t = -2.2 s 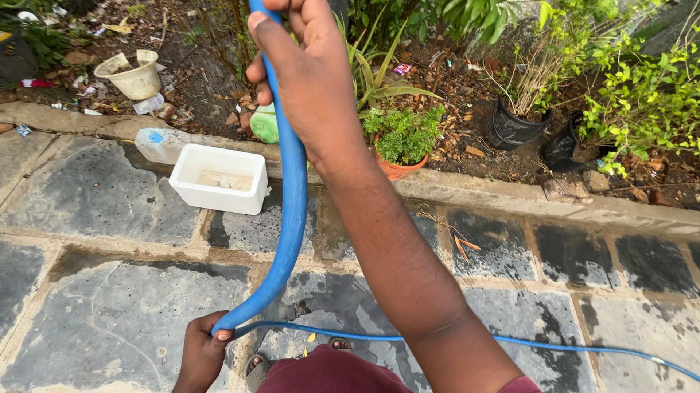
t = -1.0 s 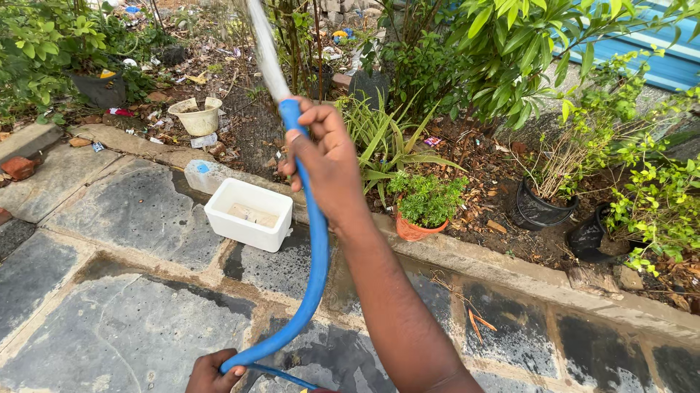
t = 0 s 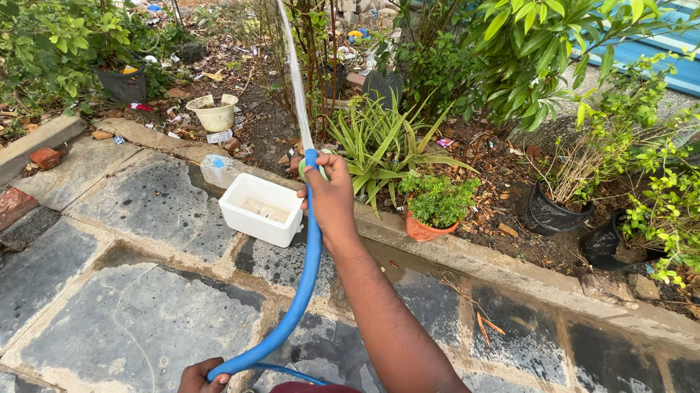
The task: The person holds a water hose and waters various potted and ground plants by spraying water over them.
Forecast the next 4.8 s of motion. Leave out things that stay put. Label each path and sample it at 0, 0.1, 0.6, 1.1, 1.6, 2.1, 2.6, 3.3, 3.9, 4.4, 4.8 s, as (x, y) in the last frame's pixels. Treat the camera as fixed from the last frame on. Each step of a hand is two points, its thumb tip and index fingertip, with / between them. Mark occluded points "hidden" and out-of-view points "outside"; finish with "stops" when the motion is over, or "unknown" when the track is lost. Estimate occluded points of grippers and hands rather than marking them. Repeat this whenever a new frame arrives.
blue garden hose: (308, 278) (303, 285) (278, 304) (301, 286) (310, 272) (306, 254) (302, 250) (300, 258) (333, 245) (355, 248) (373, 256)
left hand: (235, 362)/(227, 374) (235, 369)/(227, 376) (228, 374)/(217, 380) (228, 365)/(219, 373) (236, 357)/(227, 362) (240, 338)/(231, 349) (245, 340)/(239, 349) (252, 344)/(242, 350) (272, 327)/(260, 341) (288, 330)/(278, 336) (304, 340)/(292, 343)
right hand: (306, 163)/(313, 162) (290, 176)/(297, 170) (235, 194)/(245, 181) (295, 173)/(304, 168) (301, 156)/(311, 152) (296, 120)/(309, 114) (288, 113)/(301, 107) (281, 132)/(293, 126) (344, 100)/(355, 96) (364, 116)/(373, 111) (383, 131)/(390, 127)

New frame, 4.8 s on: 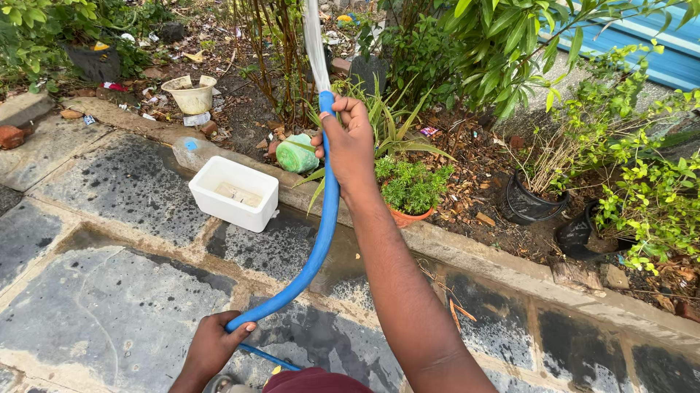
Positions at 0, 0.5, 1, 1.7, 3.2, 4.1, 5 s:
blue garden hose: (322, 242) (313, 232) (310, 236) (302, 236) (389, 217) (355, 232) (355, 210)
left hand: (255, 326)/(245, 328) (246, 312)/(234, 318) (244, 313)/(232, 321) (235, 311)/(225, 314) (341, 275)/(317, 288) (306, 268)/(283, 279) (301, 268)/(292, 274)
right hand: (325, 113)/(333, 109) (328, 101)/(340, 98) (320, 113)/(328, 111) (311, 118)/(318, 115) (379, 131)/(381, 129) (361, 156)/(365, 156) (342, 121)/(344, 121)

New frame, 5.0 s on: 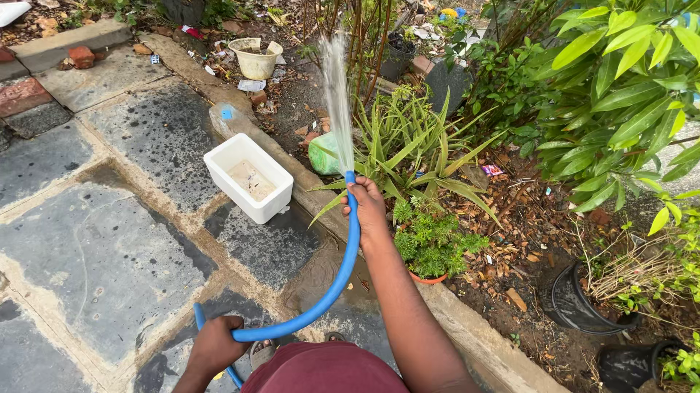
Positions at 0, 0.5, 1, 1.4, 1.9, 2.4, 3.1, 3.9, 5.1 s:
blue garden hose: (331, 295) (351, 290) (346, 298) (365, 290) (392, 287) (397, 287) (421, 256) (425, 258) (423, 243)
left hand: (250, 338)/(238, 342) (263, 331)/(251, 336) (269, 346)/(248, 349) (270, 329)/(261, 332) (290, 319)/(279, 322) (295, 320)/(288, 325) (319, 295)/(311, 299) stops
right hand: (351, 184)/(356, 182) (377, 172)/(383, 170) (358, 186)/(362, 182) (398, 180)/(403, 178) (437, 181)/(444, 176) (442, 184)/(448, 182) (482, 128)/(487, 123) (492, 125)/(502, 120) (489, 96)/(504, 87)

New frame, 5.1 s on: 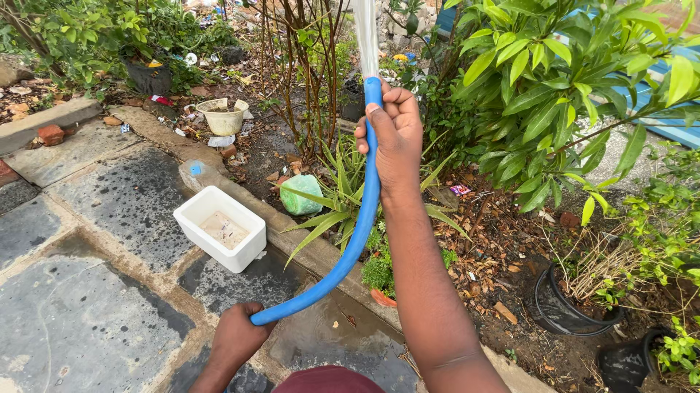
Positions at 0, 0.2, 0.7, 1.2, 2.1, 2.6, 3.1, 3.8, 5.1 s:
blue garden hose: (354, 249) (348, 247) (344, 256) (352, 285) (328, 344) (329, 337) (330, 332) (335, 335) (346, 343)
left hand: (276, 319)/(265, 327) (275, 320)/(263, 329) (273, 329)/(263, 335) (268, 342)/(258, 346) (247, 367)/(230, 372) (253, 377)/(231, 375) (255, 373)/(233, 375) (247, 371)/(222, 374) (261, 374)/(243, 374)
right hand: (372, 106)/(385, 98) (360, 102)/(373, 94) (354, 113)/(364, 106) (384, 170)/(391, 170) (376, 263)/(379, 263) (381, 255)/(383, 246) (381, 258)/(380, 246) (374, 273)/(380, 250) (397, 284)/(404, 265)

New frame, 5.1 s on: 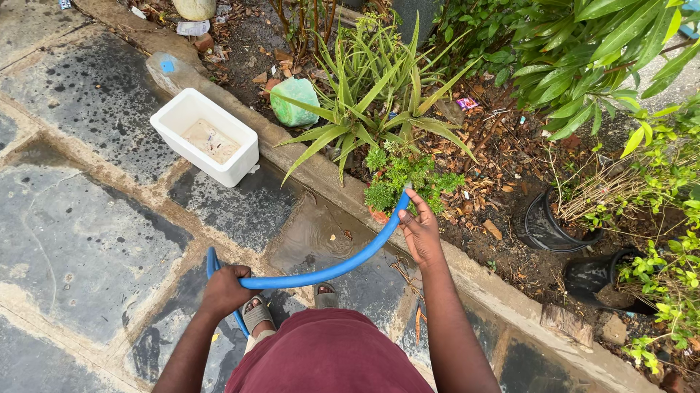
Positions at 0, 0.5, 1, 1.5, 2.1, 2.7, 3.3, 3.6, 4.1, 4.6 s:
blue garden hose: (345, 267) (326, 259) (307, 261) (314, 272) (278, 265) (282, 271) (295, 286) (312, 292) (339, 306) (339, 288)
left hand: (259, 292)/(241, 294) (245, 285)/(226, 286) (228, 298)/(206, 301) (237, 295)/(216, 300) (206, 297)/(181, 304) (207, 298)/(183, 303) (224, 309)/(201, 310) (242, 317)/(223, 318) (274, 322)/(252, 334) (282, 313)/(268, 321)
right hand: (400, 212)/(407, 191) (384, 202)/(391, 182) (357, 199)/(365, 175) (374, 226)/(378, 211) (335, 206)/(344, 185) (341, 214)/(351, 193) (356, 231)/(366, 211) (369, 237)/(377, 214) (392, 251)/(395, 229) (393, 233)/(390, 217)

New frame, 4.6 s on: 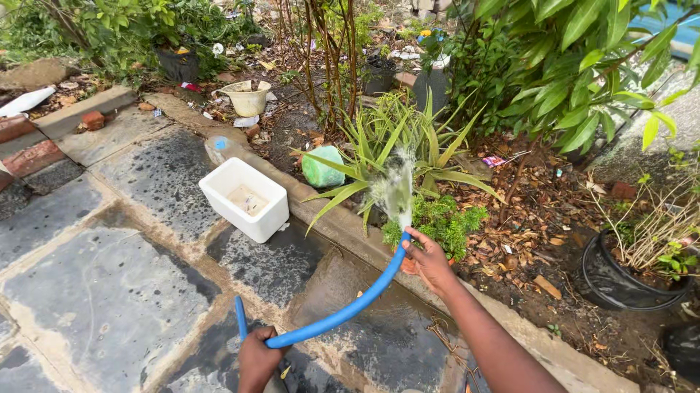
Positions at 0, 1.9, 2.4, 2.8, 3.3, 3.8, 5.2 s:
blue garden hose: (350, 311) (356, 264) (359, 274) (333, 279) (401, 325) (418, 349) (381, 376)
right hand: (406, 243)/(404, 231) (358, 226)/(354, 197) (365, 225)/(365, 202) (341, 233)/(338, 207) (429, 236)/(427, 225) (444, 252)/(443, 245) (430, 278)/(430, 272)

